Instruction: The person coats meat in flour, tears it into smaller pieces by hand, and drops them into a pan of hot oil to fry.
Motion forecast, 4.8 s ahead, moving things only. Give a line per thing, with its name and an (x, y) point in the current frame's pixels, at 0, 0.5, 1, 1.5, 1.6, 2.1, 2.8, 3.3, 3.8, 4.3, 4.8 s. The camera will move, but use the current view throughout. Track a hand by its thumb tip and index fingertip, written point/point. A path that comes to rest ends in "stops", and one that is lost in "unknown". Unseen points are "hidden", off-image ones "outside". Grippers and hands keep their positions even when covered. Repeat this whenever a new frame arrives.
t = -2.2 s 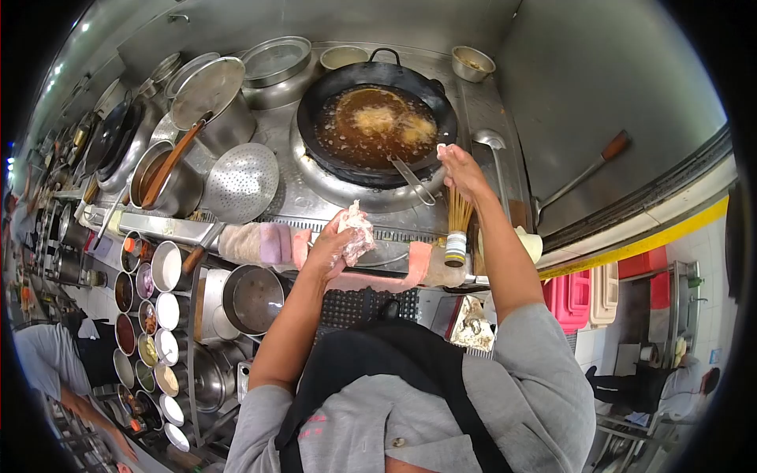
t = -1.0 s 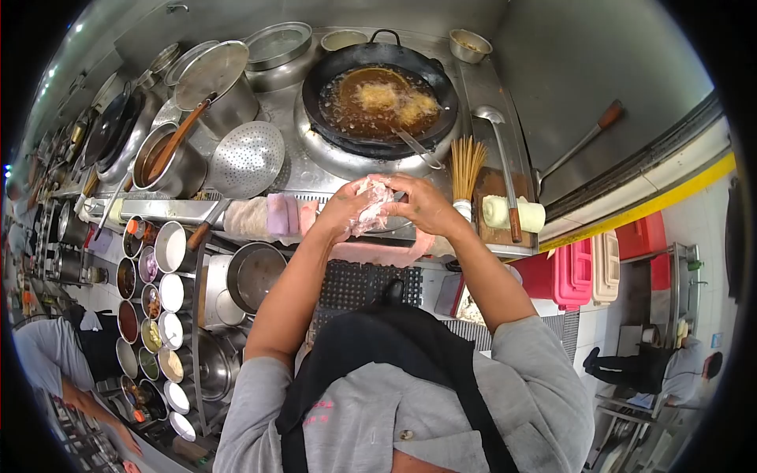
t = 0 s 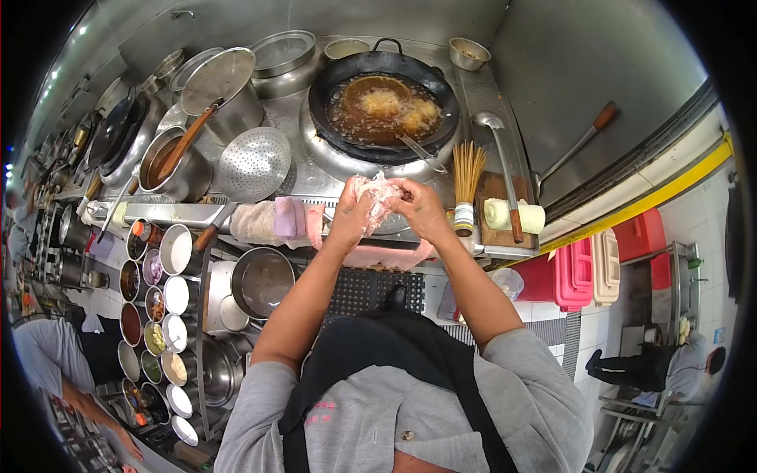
clump of floured raw meat: (377, 200) (370, 201) (382, 203) (392, 208) (394, 208) (381, 223) (361, 214) (358, 210) (355, 208) (376, 199) (376, 213)
small floured meat piece: hidden hidden hidden hidden hidden (439, 162) (465, 151) (456, 114) (423, 128) hidden hidden
left hand: (370, 194)/(373, 187) (361, 191)/(365, 186) (378, 194)/(383, 182) (396, 206)/(398, 199) (395, 205)/(399, 200) (380, 213)/(387, 209) (359, 203)/(365, 196) (355, 197)/(360, 191) (344, 197)/(353, 189) (375, 193)/(375, 182) (369, 206)/(369, 197)
right hand: (388, 200)/(388, 187) (411, 191)/(406, 183) (418, 176)/(415, 180) (405, 205)/(405, 200) (407, 202)/(409, 193) (435, 167)/(432, 165) (470, 146)/(467, 144) (452, 111)/(450, 115) (451, 106)/(453, 105) (395, 200)/(389, 186) (399, 208)/(402, 201)

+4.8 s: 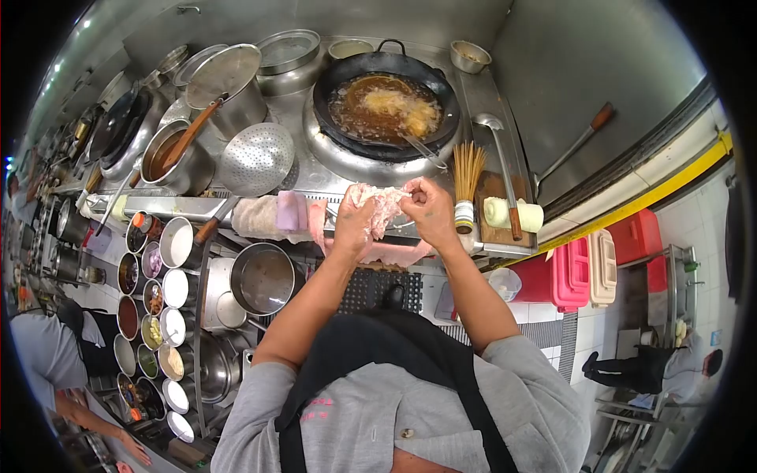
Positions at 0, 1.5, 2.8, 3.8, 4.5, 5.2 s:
clump of floured raw meat: (380, 206) (374, 194) (371, 179) (338, 220) (340, 223) (369, 205)
small floured meat piece: hidden (411, 174) (402, 150) (428, 123) (386, 132) hidden
left hand: (374, 199)/(373, 190) (377, 188)/(376, 177) (375, 176)/(381, 174) (335, 207)/(342, 207) (340, 212)/(339, 201) (363, 192)/(366, 180)
right hand: (403, 201)/(406, 194) (416, 181)/(415, 169) (411, 146)/(409, 138) (426, 120)/(423, 117) (390, 110)/(386, 106) (383, 200)/(378, 194)

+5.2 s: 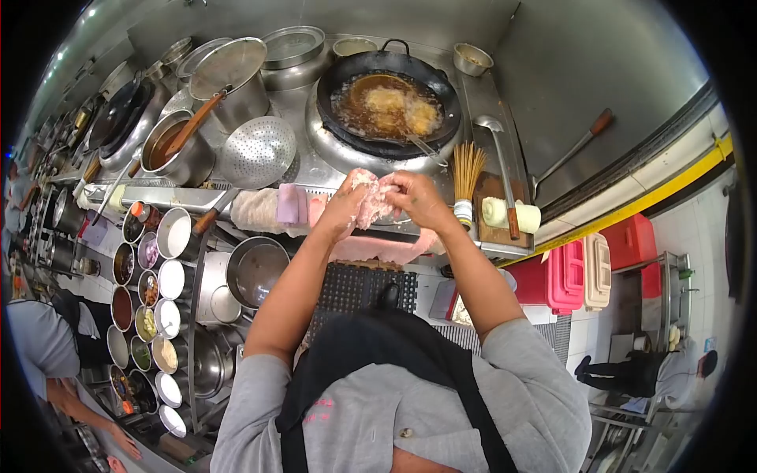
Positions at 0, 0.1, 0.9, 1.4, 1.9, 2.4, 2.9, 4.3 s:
clump of floured raw meat: (371, 199) (373, 197) (374, 188) (343, 193) (337, 202) (354, 187) (351, 209) (363, 186)
small floured meat piece: hidden hidden hidden (437, 153) (440, 116) hidden hidden hidden
left hand: (367, 186)/(369, 174) (367, 185)/(371, 175) (374, 184)/(376, 177) (342, 182)/(345, 176) (339, 196)/(341, 188) (346, 173)/(361, 164) (357, 194)/(360, 185) (369, 183)/(367, 175)
right hand: (386, 194)/(381, 188) (393, 187)/(388, 182) (394, 186)/(391, 182) (445, 149)/(435, 147) (453, 113)/(451, 113) (404, 171)/(397, 157) (370, 202)/(367, 194) (379, 182)/(378, 182)

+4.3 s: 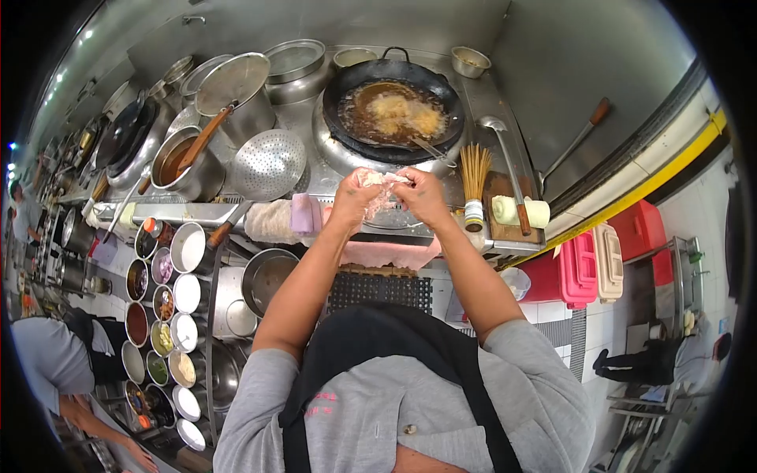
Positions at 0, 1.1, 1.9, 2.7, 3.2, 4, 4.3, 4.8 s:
clump of floured raw meat: (376, 190) (364, 205) (318, 210) (306, 208) (331, 201) (338, 193) (348, 190) (349, 186)
small floured meat piece: hidden hidden (408, 185) (358, 131) hidden hidden hidden hidden
left hand: (382, 187)/(380, 179) (367, 202)/(361, 195) (318, 200)/(320, 191) (306, 194)/(312, 188) (330, 185)/(337, 184) (339, 189)/(342, 181) (345, 190)/(347, 183) (350, 185)/(353, 182)
right hand: (391, 186)/(391, 186) (383, 197)/(381, 196) (403, 182)/(404, 182) (369, 122)/(371, 118) (348, 192)/(347, 188) (355, 186)/(349, 173) (359, 181)/(354, 172) (360, 182)/(355, 175)

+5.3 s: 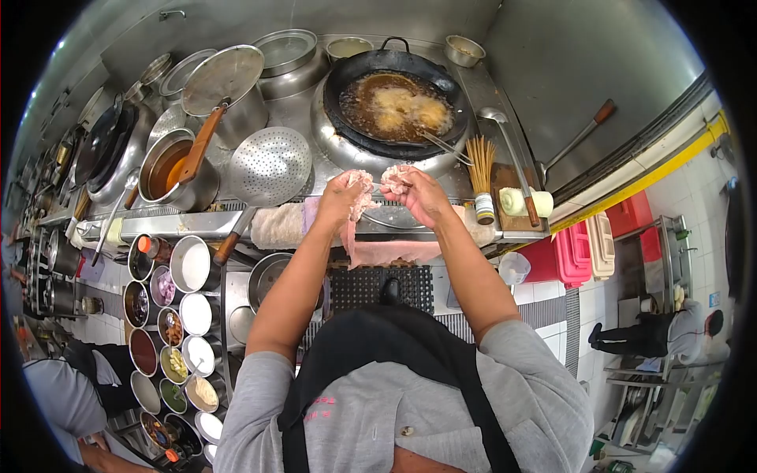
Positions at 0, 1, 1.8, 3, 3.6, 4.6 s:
clump of floured raw meat: (360, 193) (368, 184) (355, 183) (343, 209) (354, 183) (360, 191)
small floured meat piece: (394, 180) (387, 181) (394, 179) (415, 125) hidden hidden
left hand: (364, 181)/(368, 180) (376, 187)/(374, 184) (364, 182)/(364, 178) (339, 188)/(346, 190) (352, 181)/(355, 169) (357, 187)/(364, 173)
right hand: (400, 175)/(394, 172) (388, 182)/(385, 175) (395, 179)/(390, 178) (420, 127)/(415, 123) (365, 196)/(371, 177) (382, 182)/(379, 177)

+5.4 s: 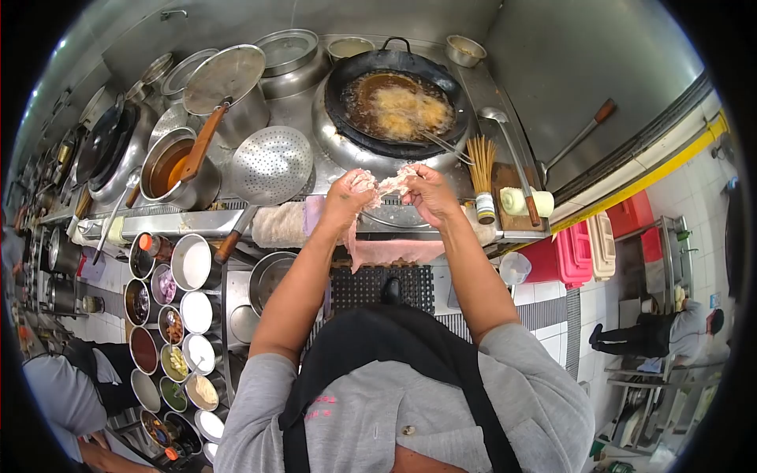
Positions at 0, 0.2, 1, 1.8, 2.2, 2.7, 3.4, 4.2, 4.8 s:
clump of floured raw meat: (364, 187) (370, 186) (338, 203) (328, 188) (343, 179) (354, 184) (363, 181) (371, 189) (359, 192)
small floured meat piece: (400, 180) (397, 180) (413, 148) hidden hidden hidden hidden hidden hidden
left hand: (375, 191)/(375, 179) (380, 190)/(383, 179) (340, 192)/(341, 186) (323, 186)/(325, 173) (344, 179)/(341, 164) (353, 187)/(350, 172) (367, 188)/(360, 172) (374, 194)/(370, 181) (359, 186)/(359, 175)
right hand: (404, 179)/(401, 172) (396, 183)/(394, 176) (409, 151)/(411, 149) (358, 166)/(350, 147) (363, 182)/(355, 169) (372, 183)/(367, 178) (380, 186)/(375, 176) (388, 188)/(386, 179) (407, 172)/(404, 173)

